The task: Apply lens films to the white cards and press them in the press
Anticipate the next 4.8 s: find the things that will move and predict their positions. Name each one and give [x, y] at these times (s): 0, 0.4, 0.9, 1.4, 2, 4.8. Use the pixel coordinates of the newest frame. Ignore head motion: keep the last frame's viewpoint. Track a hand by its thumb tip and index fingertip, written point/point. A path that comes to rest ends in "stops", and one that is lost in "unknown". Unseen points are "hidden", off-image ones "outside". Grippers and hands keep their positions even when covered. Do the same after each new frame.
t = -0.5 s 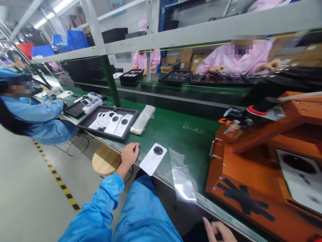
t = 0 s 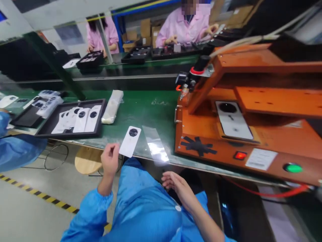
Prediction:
white card with round black lens: [130, 141] [130, 141] [130, 141] [141, 143] [164, 151] [150, 127]
left hand: [146, 142]/[147, 144] outside [157, 152]/[159, 163] [163, 164]/[167, 170] [183, 177]/[182, 188] [157, 137]/[156, 141]
right hand: [195, 168]/[188, 171] [186, 163]/[185, 168] [187, 172]/[187, 177] [179, 177]/[181, 185] [189, 172]/[189, 182] [264, 172]/[285, 165]

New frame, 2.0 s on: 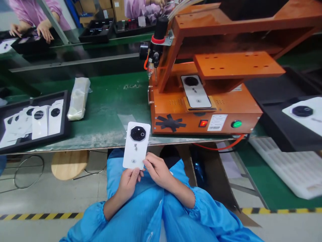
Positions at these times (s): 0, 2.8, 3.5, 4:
white card with round black lens: [136, 146] [118, 123] stops
left hand: [165, 164]/[167, 173] [132, 131]/[133, 136] [186, 128]/[192, 118] [184, 130]/[191, 120]
right hand: [169, 157]/[171, 166] [228, 138]/[242, 129] [246, 130]/[255, 117] [243, 131]/[257, 118]

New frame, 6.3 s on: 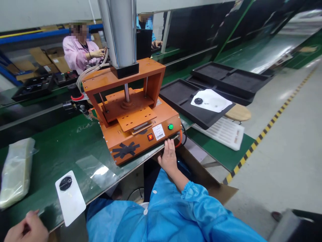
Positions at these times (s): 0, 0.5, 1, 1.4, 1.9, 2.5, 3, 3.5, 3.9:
white card with round black lens: [70, 197] [70, 197] [70, 197] [70, 197] [70, 197] [70, 197] [70, 197] outside outside
right hand: [186, 151]/[191, 139] [186, 151]/[191, 139] [186, 151]/[191, 139] [186, 151]/[191, 139] [186, 151]/[192, 140] [187, 154]/[194, 142] [147, 196]/[140, 186] [141, 204]/[135, 201] [118, 193]/[134, 197]

